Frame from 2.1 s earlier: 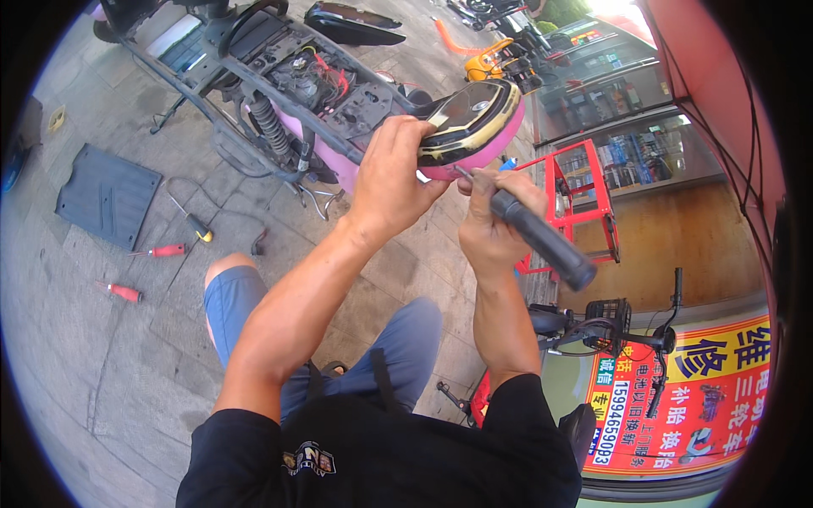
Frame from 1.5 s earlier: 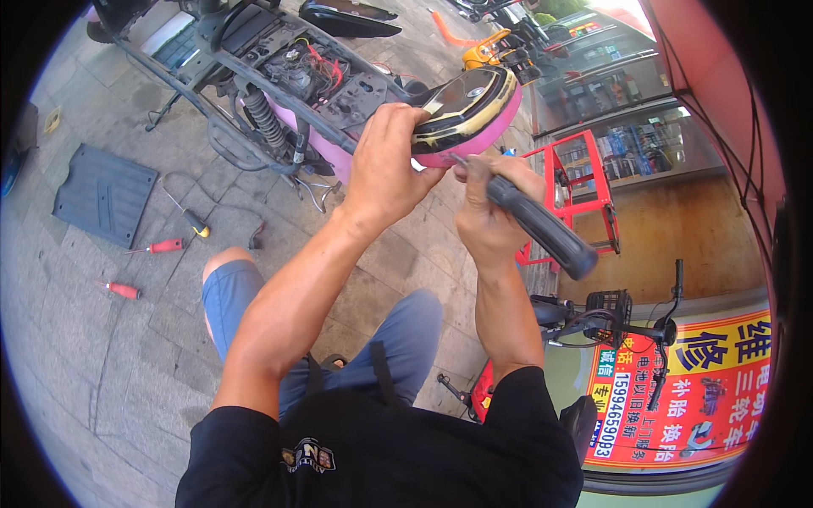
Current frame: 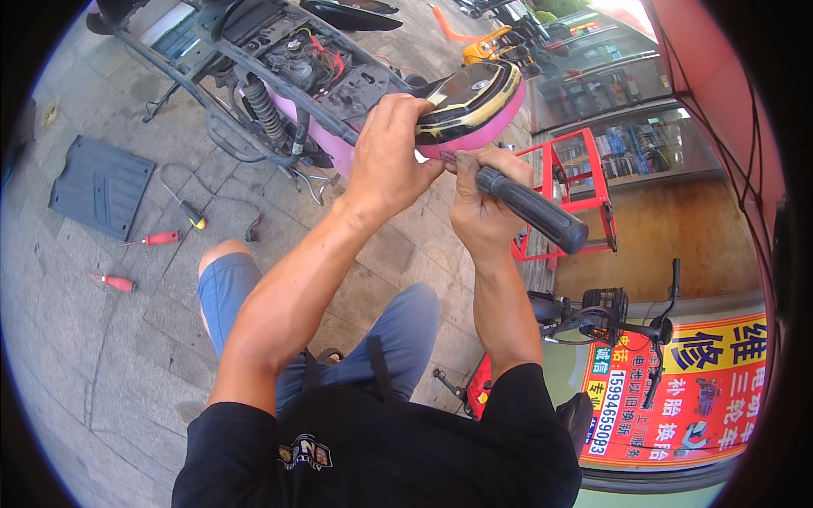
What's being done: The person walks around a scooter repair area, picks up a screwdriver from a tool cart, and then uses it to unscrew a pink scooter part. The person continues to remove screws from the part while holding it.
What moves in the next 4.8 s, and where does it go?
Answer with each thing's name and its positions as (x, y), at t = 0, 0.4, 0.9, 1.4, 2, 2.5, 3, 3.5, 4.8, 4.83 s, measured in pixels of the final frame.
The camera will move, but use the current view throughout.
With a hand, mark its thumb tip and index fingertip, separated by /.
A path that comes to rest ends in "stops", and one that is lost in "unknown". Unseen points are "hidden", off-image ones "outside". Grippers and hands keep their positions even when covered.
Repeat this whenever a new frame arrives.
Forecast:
black-handled screwdriver: (516, 198) (527, 209) (515, 206) (525, 212) (530, 211) (528, 205) (535, 204) (534, 201) (555, 195) (554, 191)
left hand: (440, 154)/(428, 107) (436, 153)/(428, 106) (434, 151)/(427, 105) (434, 154)/(428, 106) (433, 150)/(427, 104) (436, 151)/(425, 104) (431, 152)/(426, 105) (435, 154)/(426, 107) (381, 158)/(375, 153) (383, 159)/(373, 145)
right hand: (456, 158)/(481, 156) (470, 163)/(497, 163) (463, 163)/(485, 160) (468, 165)/(493, 163) (475, 164)/(500, 168) (476, 160)/(504, 157) (482, 155)/(509, 158) (479, 154)/(506, 154) (506, 162)/(529, 157) (499, 157)/(524, 153)

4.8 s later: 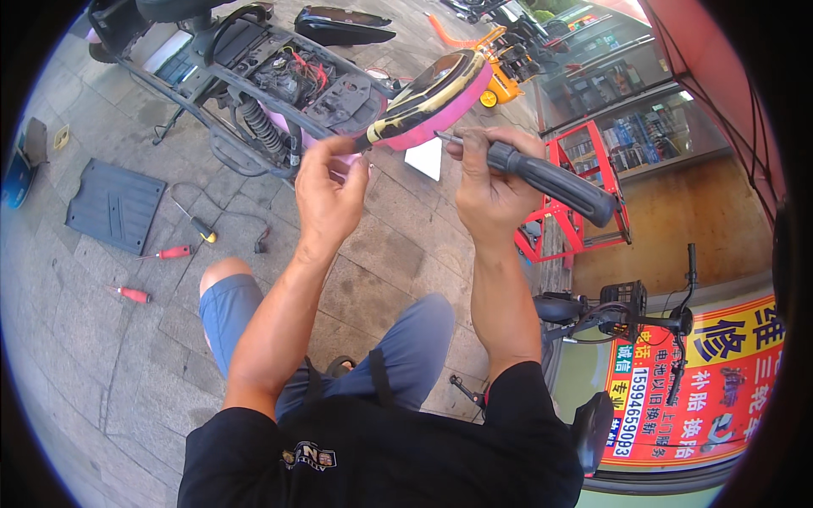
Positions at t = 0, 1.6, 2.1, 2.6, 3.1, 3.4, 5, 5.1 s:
black-handled screwdriver: (530, 169) (523, 147) (529, 151) (495, 176) (498, 183) (499, 183) (487, 181) (512, 179)
left hand: (366, 160)/(356, 148) (411, 156)/(393, 114) stops
right hand: (467, 141)/(493, 134) (460, 120)/(485, 116) (449, 126)/(477, 120) (429, 142)/(452, 132) (437, 145)/(464, 141) (445, 143)/(473, 138) (436, 146)/(457, 142) (450, 142)/(476, 139)

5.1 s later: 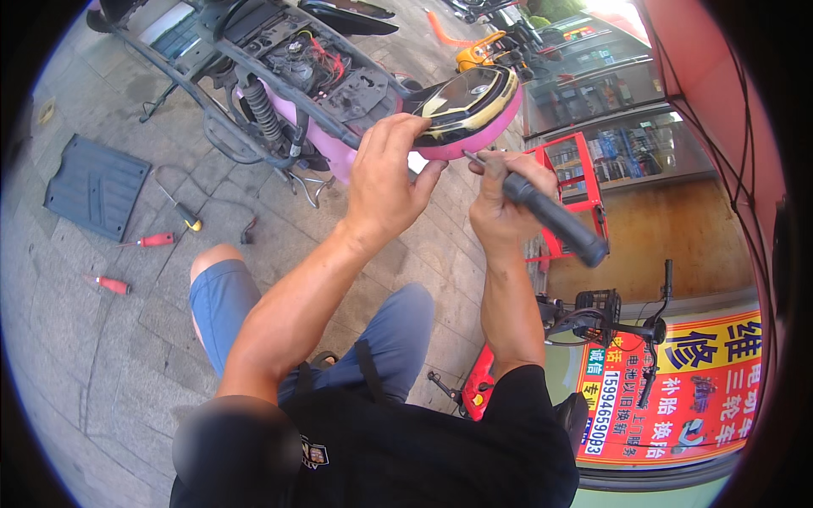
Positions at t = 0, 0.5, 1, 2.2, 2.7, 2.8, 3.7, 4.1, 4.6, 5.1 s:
black-handled screwdriver: (535, 201) (536, 201) (522, 200) (507, 258) (473, 226) (499, 196) (531, 90) (523, 94) (513, 102) (487, 141)
left hand: (435, 164)/(425, 120) (430, 161)/(424, 119) (432, 163)/(424, 118) (412, 137)/(406, 131) (397, 127)/(402, 109) (401, 114)/(395, 97) (433, 142)/(398, 72) (421, 150)/(388, 77) (492, 204)/(490, 164) (467, 139)/(470, 128)
right hand: (480, 157)/(505, 158) (479, 162)/(504, 162) (466, 163)/(492, 159) (476, 241)/(484, 235) (466, 207)/(462, 184) (493, 177)/(477, 159) (527, 82)/(508, 74) (519, 85)/(514, 73) (502, 94)/(508, 85) (491, 155)/(489, 134)

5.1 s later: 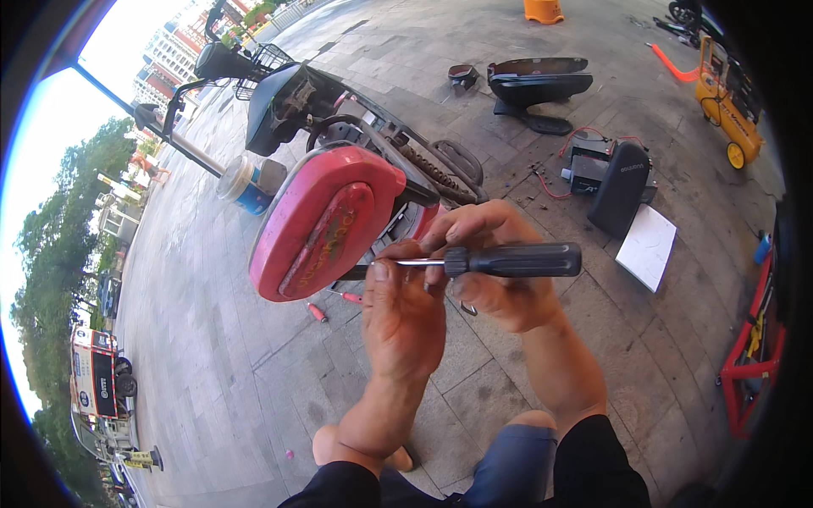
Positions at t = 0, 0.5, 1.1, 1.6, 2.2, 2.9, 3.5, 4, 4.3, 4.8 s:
black-handled screwdriver: (480, 260) (448, 278) (439, 226) (423, 218) (433, 217) (418, 208) (423, 212) (413, 214) (417, 191) (415, 183)
left hand: (368, 269)/(404, 248) (345, 306)/(348, 264) (328, 218)/(282, 163) (317, 229)/(275, 168) (318, 228)/(279, 169) (316, 229)/(277, 170) (318, 229)/(277, 169) (323, 228)/(282, 169) (327, 230)/(285, 169) (332, 227)/(288, 168)
right hand: (446, 292)/(451, 249) (458, 304)/(435, 263) (449, 242)/(424, 205) (446, 244)/(417, 212) (458, 238)/(431, 208) (451, 238)/(419, 204) (456, 241)/(424, 211) (447, 241)/(414, 210) (467, 206)/(418, 178) (481, 200)/(410, 179)

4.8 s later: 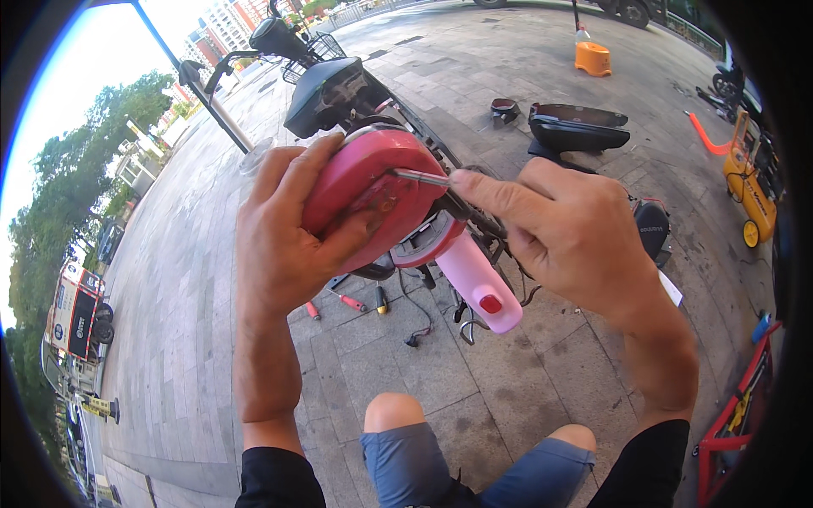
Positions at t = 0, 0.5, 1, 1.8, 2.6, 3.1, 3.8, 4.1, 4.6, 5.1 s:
black-handled screwdriver: (462, 185) (469, 174) (461, 180) (467, 176) (421, 196) (491, 195) (508, 191) (514, 190) (511, 177) (508, 178)
left hand: (365, 212)/(336, 140) (367, 214)/(338, 139) (368, 213)/(339, 140) (368, 213)/(338, 139) (367, 212)/(345, 137) (362, 200)/(365, 176) (380, 217)/(344, 134) stops
right hand: (520, 218)/(460, 179) (527, 209)/(464, 169) (526, 209)/(461, 172) (525, 211)/(457, 166) (494, 218)/(431, 181) (503, 237)/(494, 128) (442, 180)/(439, 164) (441, 179)/(444, 160) (435, 169)/(434, 154) (431, 168)/(431, 156)

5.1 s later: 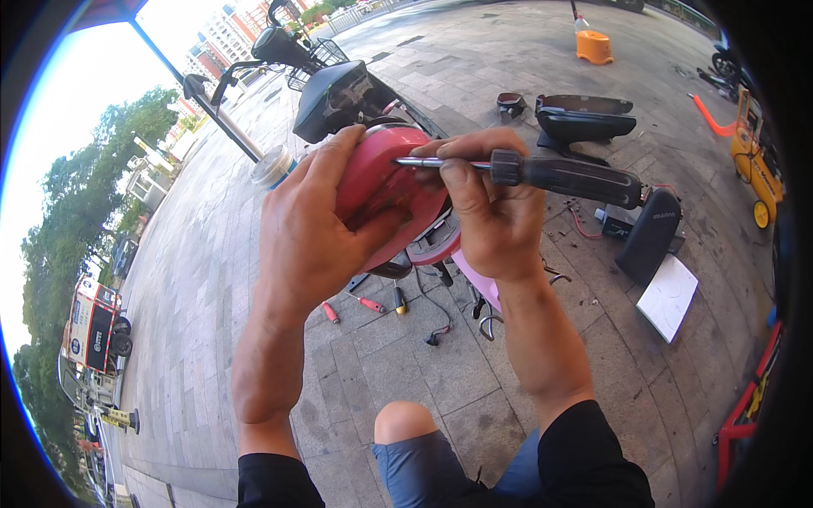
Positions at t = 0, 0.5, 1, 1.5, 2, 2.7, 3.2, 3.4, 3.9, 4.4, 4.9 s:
black-handled screwdriver: (518, 169) (526, 167) (521, 169) (515, 179) (507, 188) (528, 176) (523, 182) (502, 206) (496, 217) (500, 222) (503, 219)
left hand: (397, 213)/(356, 134) (398, 212)/(358, 134) (397, 214)/(357, 131) (397, 215)/(358, 131) (400, 214)/(360, 129) (393, 212)/(357, 128) (388, 226)/(343, 141) (379, 242)/(331, 166) stops
right hand: (442, 164)/(441, 152) (454, 157)/(453, 144) (433, 174)/(435, 162) (423, 182)/(428, 169) (419, 191)/(428, 173) (445, 173)/(449, 159) (437, 182)/(443, 163) (422, 197)/(425, 179) (406, 212)/(411, 197) stops

